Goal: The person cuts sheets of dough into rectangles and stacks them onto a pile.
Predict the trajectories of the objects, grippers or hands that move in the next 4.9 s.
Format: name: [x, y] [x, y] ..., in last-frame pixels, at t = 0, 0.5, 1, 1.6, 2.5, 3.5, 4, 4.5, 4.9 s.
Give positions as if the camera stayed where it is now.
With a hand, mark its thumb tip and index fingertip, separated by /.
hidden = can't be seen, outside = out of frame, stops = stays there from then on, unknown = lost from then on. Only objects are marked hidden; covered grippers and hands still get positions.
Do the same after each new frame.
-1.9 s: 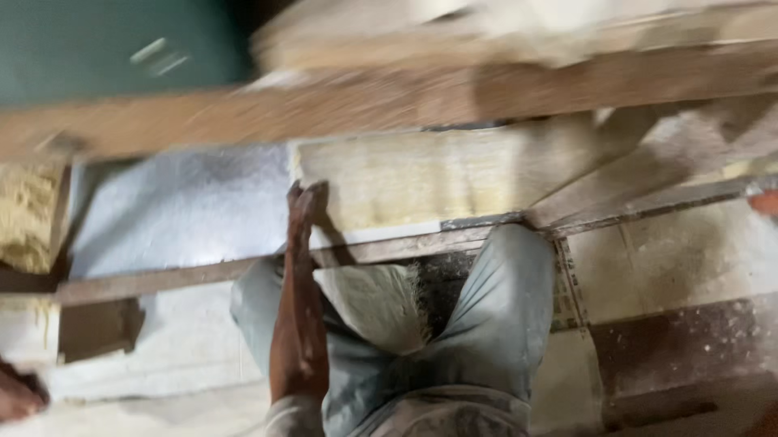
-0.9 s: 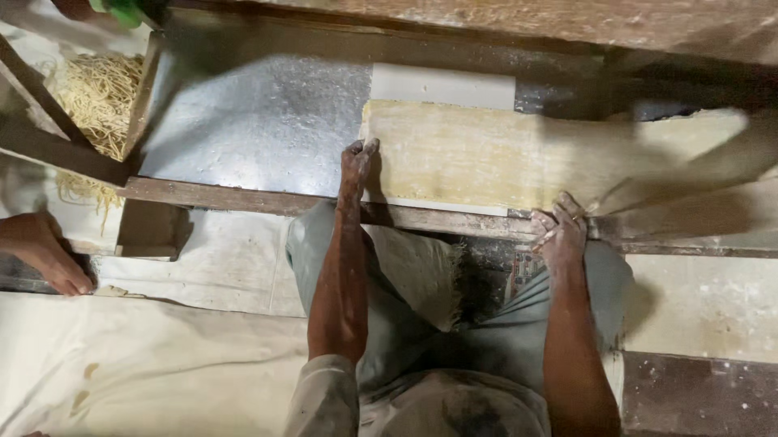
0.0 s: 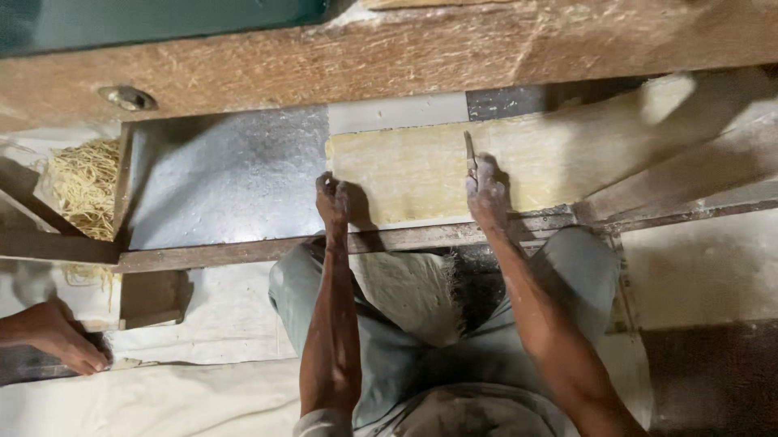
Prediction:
small knife: [472, 164] [462, 155] [469, 212] [487, 246] [493, 261] [554, 218] [550, 215] [524, 197] [468, 165]
long dough sheet: [511, 164] [503, 161] [554, 159] [554, 159] [554, 159] [539, 157] [506, 167] [499, 167] [497, 169]
dough rectangle: hidden hidden [394, 178] [403, 180] [218, 201] stops
left hand: [344, 179]/[329, 165] [455, 208]/[456, 175] [455, 208]/[453, 180] [400, 144]/[385, 123] [228, 233]/[246, 242] [444, 165]/[435, 170] [369, 181]/[364, 186] [341, 186]/[329, 169] [357, 191]/[330, 171]
right hand: [463, 176]/[479, 152] [457, 163]/[457, 147] [467, 232]/[467, 210] [492, 268]/[488, 248] [498, 278]/[491, 260] [537, 217]/[521, 197] [532, 187]/[532, 179] [511, 193]/[511, 201] [458, 192]/[462, 168]

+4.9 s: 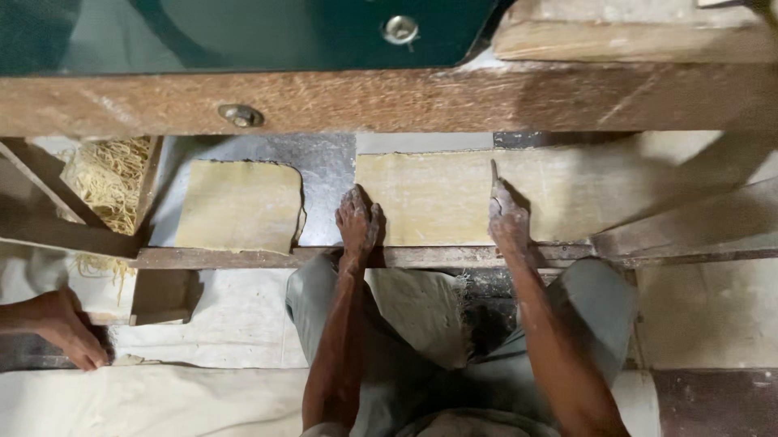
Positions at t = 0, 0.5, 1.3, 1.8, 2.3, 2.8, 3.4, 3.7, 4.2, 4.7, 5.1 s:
small knife: [496, 188] [483, 174] [498, 275] [503, 290] [512, 294] [513, 290] [560, 306] [569, 272] [545, 251] [538, 256] [556, 249]
long dough sheet: [523, 194] [523, 197] [588, 185] [588, 185] [588, 185] [588, 185] [598, 188] [581, 193] [542, 198] [521, 196] [516, 198]
dough rectangle: hidden hidden [417, 198] [415, 201] [361, 162] [240, 206] stops
left hand: [382, 204]/[357, 183] [466, 221]/[463, 187] [464, 183]/[459, 161] [401, 151]/[408, 140] [323, 162]/[321, 170] [213, 234]/[215, 249] [518, 191]/[498, 198] [501, 208]/[488, 202] [392, 197]/[386, 198] [368, 204]/[357, 189] [361, 186]/[363, 201]
right hand: [484, 213]/[490, 191] [475, 184]/[476, 163] [489, 298]/[495, 296] [505, 310]/[500, 287] [514, 307]/[510, 285] [511, 301]/[509, 279] [534, 307]/[528, 288] [550, 270]/[549, 241] [523, 240]/[524, 227] [521, 248]/[525, 235] [546, 223]/[550, 214]

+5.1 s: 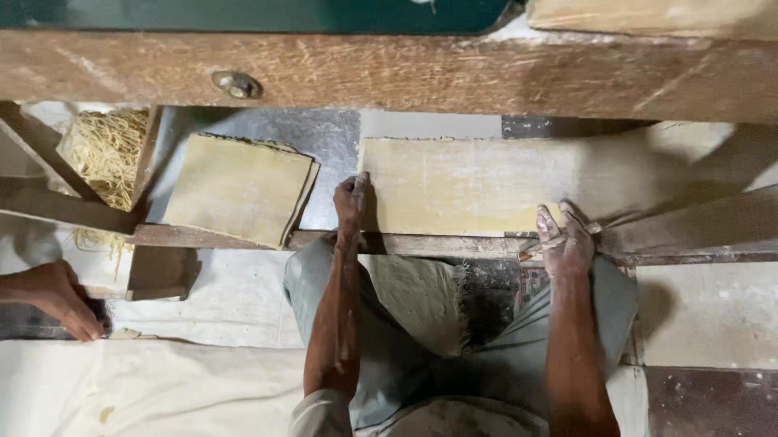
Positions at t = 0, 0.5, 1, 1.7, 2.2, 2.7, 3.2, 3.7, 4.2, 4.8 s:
small knife: [565, 239] [525, 230] [500, 167] [496, 257] [508, 276] [503, 273] [508, 275] [511, 276] [513, 278] [505, 275]
long dough sheet: [529, 185] [535, 183] [571, 180] stops
dough rectangle: hidden hidden hidden [428, 176] [418, 177] [410, 180] [230, 157] [227, 181] [216, 181] [218, 170]
left hand: [369, 166]/[370, 182] [359, 168]/[360, 168] [456, 183]/[453, 177] [487, 203]/[489, 185] [483, 133]/[486, 124] [456, 144]/[467, 134] [205, 169]/[207, 179] [198, 200]/[201, 218] [276, 212]/[281, 229] [320, 159]/[292, 126]
right hand: [558, 212]/[562, 204] [527, 215]/[527, 197] [492, 169]/[497, 147] [490, 277]/[495, 263] [502, 286]/[499, 269] [501, 286]/[496, 264] [510, 284]/[508, 267] [511, 284]/[507, 268] [508, 283]/[505, 267] [502, 283]/[498, 267]

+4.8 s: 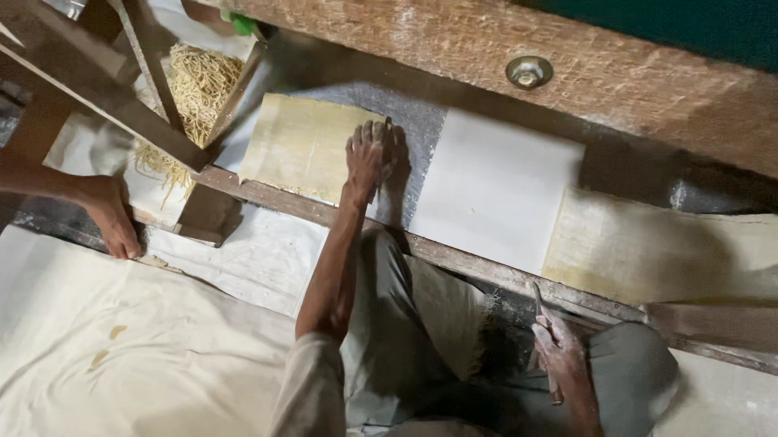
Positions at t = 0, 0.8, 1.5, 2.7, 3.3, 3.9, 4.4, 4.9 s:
small knife: [543, 328] [559, 323] [632, 330] [578, 290] [568, 219] [557, 230] [543, 306] [547, 321]
long dough sheet: [663, 255] [663, 255] [710, 266] [603, 239] [609, 246] [599, 254] [656, 263] [656, 263]
left hand: [397, 161]/[381, 123] [466, 183]/[460, 148] [601, 229]/[569, 210] [442, 182]/[434, 180] [448, 207]/[444, 171] [542, 250]/[552, 225] [551, 213]/[553, 192] [504, 193]/[489, 212]
right hand: [538, 334]/[538, 317] [549, 327]/[562, 309] [625, 318]/[630, 298] [591, 261]/[581, 249] [560, 210]/[572, 191] [545, 232]/[555, 232] [529, 307]/[529, 308] [541, 333]/[542, 316]

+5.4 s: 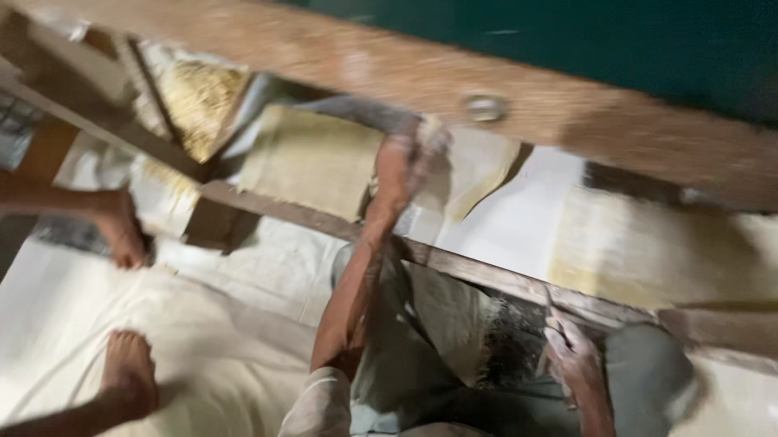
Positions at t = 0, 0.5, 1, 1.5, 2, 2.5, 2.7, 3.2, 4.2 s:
small knife: [556, 330] [557, 330] [580, 325] [619, 334] [573, 289] [588, 293] [587, 299] [575, 266] [544, 274]
long dough sheet: [663, 252] [663, 252] [663, 252] [682, 287] [578, 248] [581, 240] [579, 240] [583, 250] [654, 266]
dough rectangle: [468, 170] [303, 164] stops
left hand: [440, 146]/[425, 153] [265, 177]/[266, 199] [558, 245]/[544, 223] [595, 248]/[579, 249] [438, 188]/[428, 182] [441, 190]/[432, 167] [447, 183]/[434, 174] [430, 187]/[420, 166] [549, 251]/[550, 223]
right hand: [550, 336]/[551, 319] [553, 337]/[554, 318] [565, 335]/[571, 323] [601, 322]/[617, 299] [558, 279]/[570, 268] [579, 284]/[589, 272] [577, 292]/[576, 277] [565, 265]/[574, 249] [534, 283]/[537, 286]

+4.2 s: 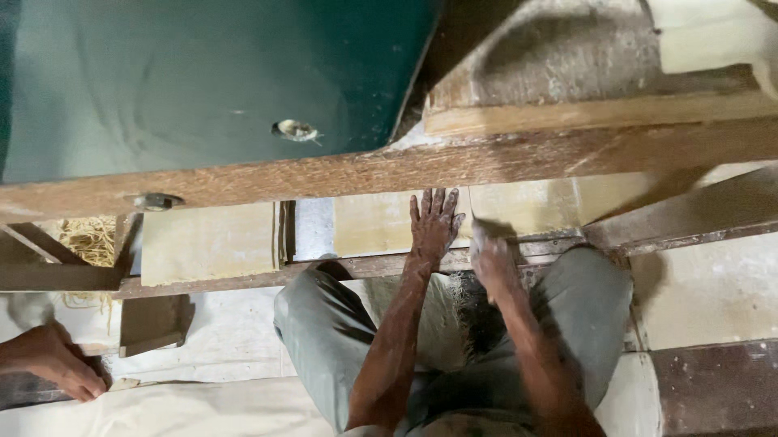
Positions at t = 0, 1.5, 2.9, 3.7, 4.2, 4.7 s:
small knife: [478, 237] [432, 199] [542, 271] [505, 256] [509, 244] [510, 229]
long dough sheet: [565, 204] [565, 204] [586, 197] [498, 220] [489, 202] [491, 191]
dough rectangle: [399, 222] [334, 226] [197, 244] stops
left hand: [470, 215]/[461, 189] [306, 190]/[289, 169] [502, 184]/[477, 184] [353, 202]/[338, 188] [356, 201]/[347, 213] [332, 198]/[331, 211]
right hand: [472, 248]/[477, 249] [411, 201]/[427, 204] [521, 259]/[526, 239] [491, 253]/[493, 242] [488, 231]/[499, 222] [488, 234]/[488, 222]

